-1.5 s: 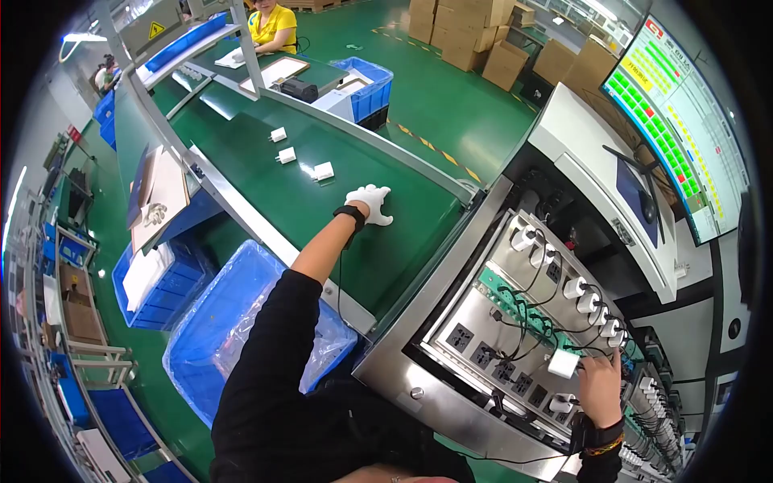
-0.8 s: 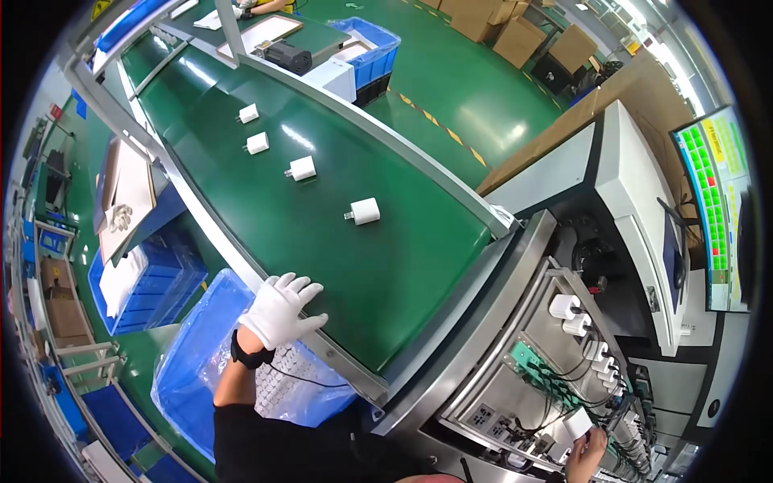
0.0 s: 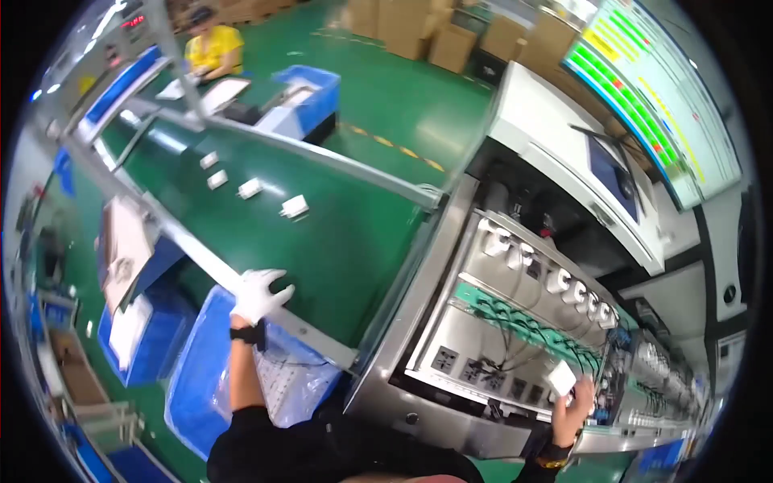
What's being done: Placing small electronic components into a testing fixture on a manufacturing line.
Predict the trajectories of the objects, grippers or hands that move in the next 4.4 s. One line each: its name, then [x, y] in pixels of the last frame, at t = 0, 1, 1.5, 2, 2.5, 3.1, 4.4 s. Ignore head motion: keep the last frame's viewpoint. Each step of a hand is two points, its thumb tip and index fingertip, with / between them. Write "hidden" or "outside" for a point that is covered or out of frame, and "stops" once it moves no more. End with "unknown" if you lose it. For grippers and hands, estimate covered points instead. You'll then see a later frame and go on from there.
white charger plug: [560, 378] [558, 366] [524, 362] hidden hidden hidden [258, 182]
left hand: [282, 291]/[275, 274] [264, 203]/[233, 178] [487, 356]/[505, 313] [496, 363]/[488, 349] [370, 216]/[357, 213] [375, 218]/[366, 193] [600, 367]/[615, 353]
right hand: [556, 386]/[564, 379] [557, 379]/[561, 372] [531, 376]/[536, 369] [509, 367]/[511, 362] [570, 399]/[574, 391] [581, 393]/[588, 383] [595, 380]/[609, 367]

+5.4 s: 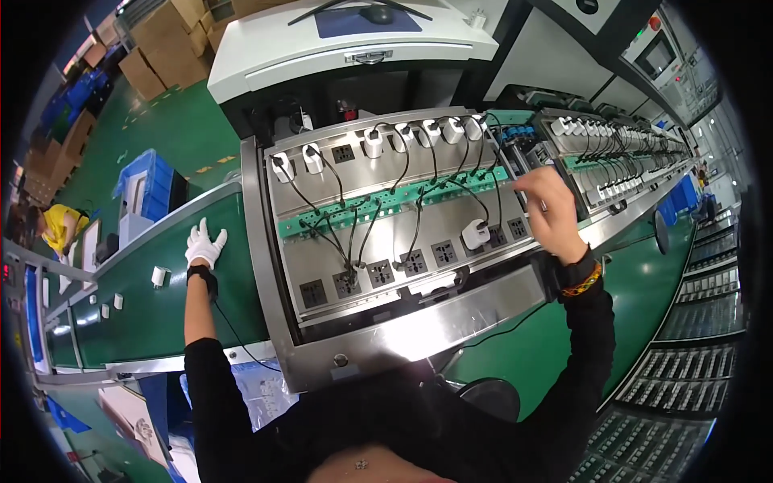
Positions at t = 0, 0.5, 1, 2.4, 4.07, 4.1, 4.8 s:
white charger plug: [476, 234] [470, 235] hidden hidden [135, 297] stops
white charger plug: [283, 168] [283, 168] [283, 168] [264, 175] [165, 286] stops
white charger plug: [313, 158] [313, 158] [313, 158] hidden [258, 166] [254, 169] hidden
left hand: [226, 236]/[206, 222] [221, 216]/[202, 196] [393, 268]/[395, 246] [217, 242]/[185, 225] [223, 226]/[191, 213] [227, 216]/[190, 198] [244, 285]/[230, 290]
right hand: [532, 200]/[519, 188] [483, 234]/[488, 221] [384, 276]/[391, 249] [292, 170]/[294, 155] [300, 154]/[305, 151] [290, 163]/[296, 156] [360, 193]/[364, 191]

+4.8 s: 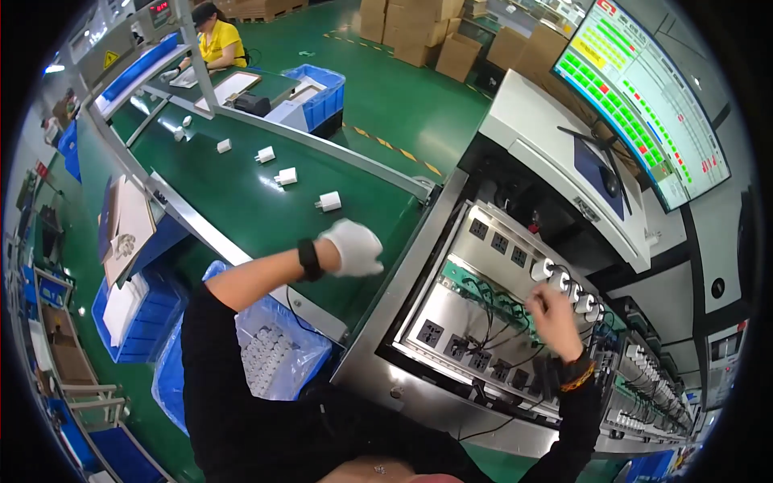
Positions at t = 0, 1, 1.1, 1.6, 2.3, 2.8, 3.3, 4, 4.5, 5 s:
white charger plug: [542, 269] [550, 265] [550, 233] hidden hidden [264, 186] stops
white charger plug: [559, 281] [559, 281] [559, 281] [559, 281] [558, 283] [560, 281] hidden hidden [301, 204] [301, 204]
white charger plug: [572, 293] [572, 293] [572, 293] [572, 293] [572, 293] [572, 293] [572, 293] [577, 292] [587, 276] [561, 328]
left hand: [378, 266]/[359, 257] [474, 255]/[486, 228] [475, 258]/[487, 231] [417, 304]/[411, 294] [371, 231]/[368, 204] [457, 237]/[457, 200] [510, 349]/[507, 344] [392, 220]/[390, 203] [457, 239]/[464, 205] [556, 333]/[560, 321]
right hand: [530, 300]/[532, 300] [552, 266]/[554, 263] [552, 255]/[557, 253] [481, 337]/[484, 331] [562, 283]/[563, 285] [572, 295]/[569, 293] [550, 358]/[550, 354] [592, 299]/[594, 296] [602, 298]/[602, 301] [566, 337]/[567, 333]

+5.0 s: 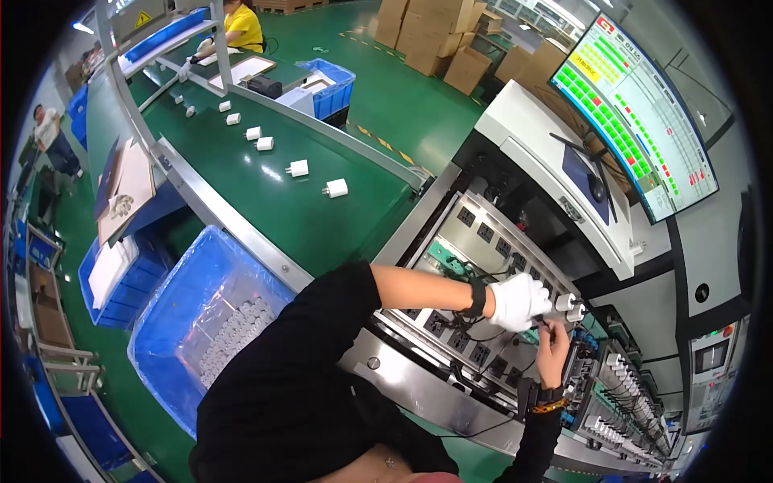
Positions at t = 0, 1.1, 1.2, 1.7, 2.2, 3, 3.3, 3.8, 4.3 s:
white charger plug: [536, 314] hidden hidden [320, 185] stops
white charger plug: [564, 302] [562, 306] [572, 301] [559, 291] hidden hidden hidden [348, 160] [348, 160]
white charger plug: [576, 313] [576, 313] [576, 313] [576, 313] [576, 313] hidden hidden [598, 298] [585, 310]
left hand: [531, 322]/[535, 310] [378, 216]/[374, 189] [378, 214]/[375, 183] [542, 288]/[552, 277] [505, 279]/[503, 273] [381, 217]/[378, 203] [388, 204]/[388, 186] [414, 195]/[411, 185] [570, 309]/[579, 293]
right hand: [542, 328]/[543, 325] [571, 303]/[573, 307] [580, 304]/[582, 305] [559, 311]/[563, 301] [539, 338]/[536, 325] [575, 312]/[580, 311] [582, 312]/[588, 309] [605, 310]/[600, 312] [584, 327]/[586, 321]

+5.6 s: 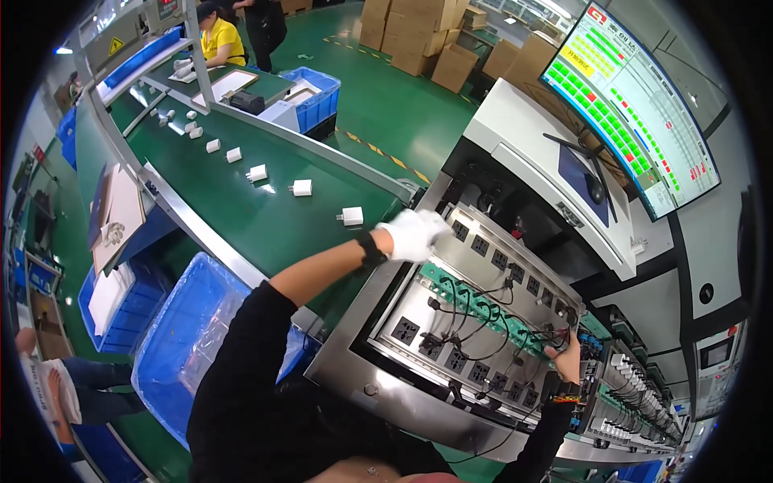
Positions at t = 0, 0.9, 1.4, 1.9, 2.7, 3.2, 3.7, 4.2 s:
left hand: [433, 251]/[445, 231] [471, 305]/[493, 286] [344, 400]/[372, 394] [337, 396]/[349, 397] [546, 433]/[551, 421] [502, 414]/[570, 391] [481, 390]/[510, 377] [495, 293]/[495, 296]
right hand: [549, 351]/[562, 331] [533, 335]/[537, 304] [374, 413]/[370, 403] [345, 408]/[353, 400] [410, 342]/[405, 325] [399, 366]/[388, 352] [407, 362]/[395, 343] [441, 335]/[447, 312]

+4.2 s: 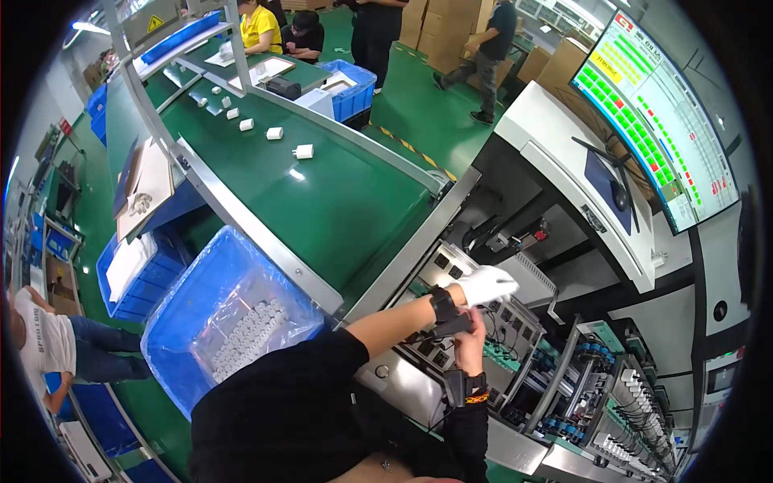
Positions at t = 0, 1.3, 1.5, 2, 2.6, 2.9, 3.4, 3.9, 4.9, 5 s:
left hand: [514, 289]/[513, 293] [422, 202]/[431, 206] stops
right hand: [457, 327]/[465, 305] [441, 320]/[438, 314] [437, 321]/[434, 315] [418, 339]/[421, 332] stops

